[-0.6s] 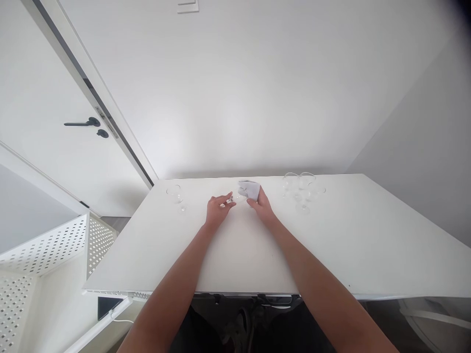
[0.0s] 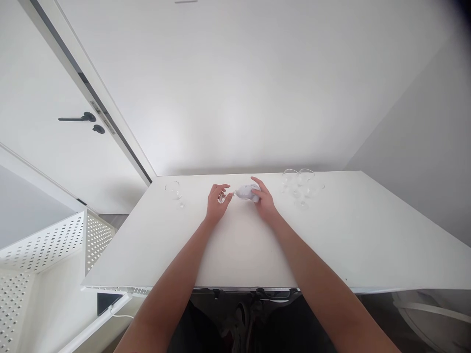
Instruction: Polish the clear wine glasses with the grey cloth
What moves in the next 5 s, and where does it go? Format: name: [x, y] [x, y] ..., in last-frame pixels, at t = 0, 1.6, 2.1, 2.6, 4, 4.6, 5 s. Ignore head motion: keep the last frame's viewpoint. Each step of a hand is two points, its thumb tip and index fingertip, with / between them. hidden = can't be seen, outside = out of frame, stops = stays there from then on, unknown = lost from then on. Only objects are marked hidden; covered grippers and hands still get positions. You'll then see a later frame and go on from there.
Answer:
grey cloth: [249, 192] [247, 192] [248, 192] [248, 192] [247, 188] [243, 200] [245, 190]
left hand: [233, 193]/[232, 189] [226, 190]/[222, 198] [224, 190]/[221, 199] unknown
right hand: [253, 190]/[252, 178] [253, 189]/[250, 180] [255, 189]/[252, 178] [255, 189]/[251, 179] [254, 186]/[247, 187] [248, 191]/[245, 193] [253, 185]/[243, 188]

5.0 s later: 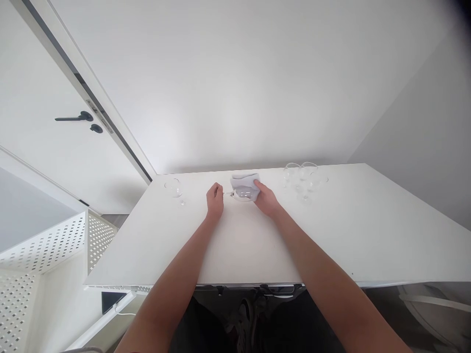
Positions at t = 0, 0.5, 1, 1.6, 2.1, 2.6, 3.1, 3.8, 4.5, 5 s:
grey cloth: [246, 185] [236, 192] [241, 190] [247, 191] [259, 182] [246, 185] [250, 185] [241, 199] [239, 198] [237, 201]
clear wine glass: [239, 193] [234, 195] [237, 196] [237, 184] [237, 184] [239, 184] [246, 183] [234, 198] stops
left hand: [223, 187]/[219, 196] [222, 186]/[216, 195] [223, 185]/[217, 195] [220, 183]/[217, 193] [219, 183]/[217, 193] [227, 184]/[228, 192] [239, 188]/[237, 190] [231, 183]/[233, 182] [230, 183]/[227, 182] [229, 183]/[227, 180]
right hand: [254, 180]/[244, 184] [237, 201]/[236, 202] [250, 181]/[245, 189] [257, 176]/[246, 182] [256, 180]/[256, 179] [243, 192]/[239, 184] [243, 186]/[242, 184] [239, 190]/[237, 192] [243, 185]/[236, 190] [236, 197]/[232, 192]

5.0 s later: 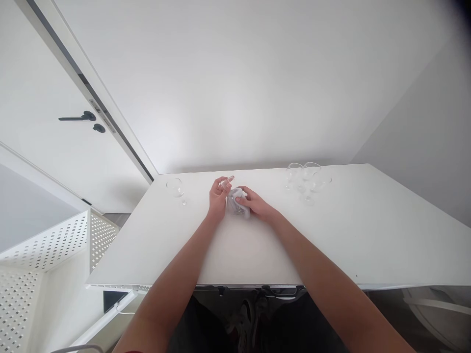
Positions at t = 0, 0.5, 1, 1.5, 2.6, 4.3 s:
grey cloth: [239, 201] [241, 201] [241, 201] [242, 202] [244, 204] [252, 193]
clear wine glass: [234, 198] [236, 199] [236, 198] [236, 200] [238, 200] [240, 187]
left hand: [232, 183]/[229, 180] [232, 184]/[232, 180] [230, 183]/[231, 179] [228, 183]/[228, 178] [227, 183]/[230, 179] [226, 185]/[220, 176]
right hand: [238, 197]/[234, 192] [235, 200]/[235, 196] [235, 199]/[236, 197] [235, 201]/[235, 198] [237, 200]/[238, 200] [258, 180]/[253, 184]

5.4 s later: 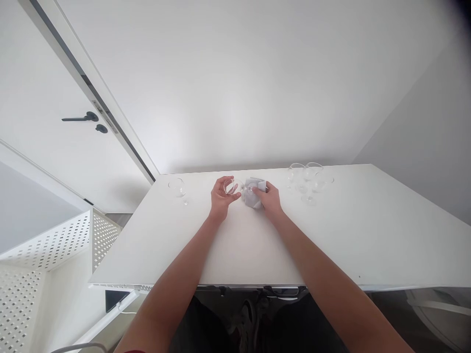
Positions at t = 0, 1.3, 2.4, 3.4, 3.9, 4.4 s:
grey cloth: hidden [246, 206] [282, 227] [240, 196] [225, 197] [206, 199]
clear wine glass: [244, 189] [230, 184] [293, 181] stops
clear wine glass: [178, 190] [178, 190] [178, 190] [178, 190] [177, 190] [187, 177]
left hand: [241, 193]/[232, 180] [235, 188]/[225, 177] [233, 186]/[236, 184] [221, 184]/[224, 193] [220, 185]/[221, 192] [215, 180]/[224, 189]

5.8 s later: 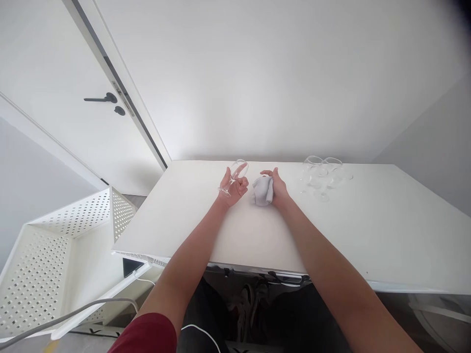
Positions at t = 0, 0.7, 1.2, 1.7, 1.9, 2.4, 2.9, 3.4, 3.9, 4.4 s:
grey cloth: [263, 190] [266, 173] [264, 171] [259, 183] [262, 181] [259, 181] [260, 178] [257, 178] stops
clear wine glass: [236, 174] [250, 175] [254, 174] [255, 185] [256, 182] [254, 183] [253, 179] [250, 177] stops
left hand: [229, 166]/[246, 166] [256, 186]/[248, 170] [256, 186]/[249, 173] [257, 194]/[254, 181] [258, 192]/[253, 178] [255, 191]/[251, 178] [233, 174]/[234, 180] [230, 173]/[230, 181] [228, 175]/[228, 182] unknown
right hand: [274, 168]/[262, 174] [275, 171]/[277, 167] [268, 176]/[274, 175] [264, 181]/[261, 175] [268, 179]/[265, 171] [258, 183]/[259, 170] [265, 175]/[261, 168] [257, 180]/[258, 169] [256, 180]/[255, 171] [257, 180]/[254, 173]

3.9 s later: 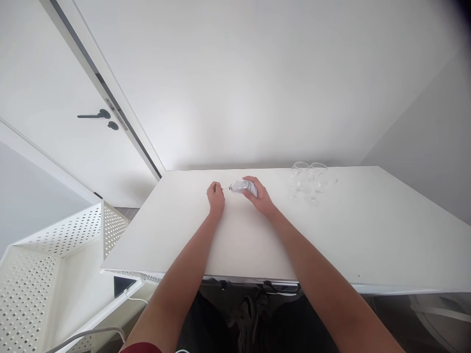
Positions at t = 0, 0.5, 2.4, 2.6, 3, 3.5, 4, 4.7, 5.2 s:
grey cloth: [245, 187] [245, 187] hidden [264, 178] [270, 175] [260, 177] [258, 181] [256, 177] [251, 181]
clear wine glass: [238, 186] [239, 187] [256, 182] [256, 182] [250, 178] [254, 182] [255, 186] [250, 181] [248, 179]

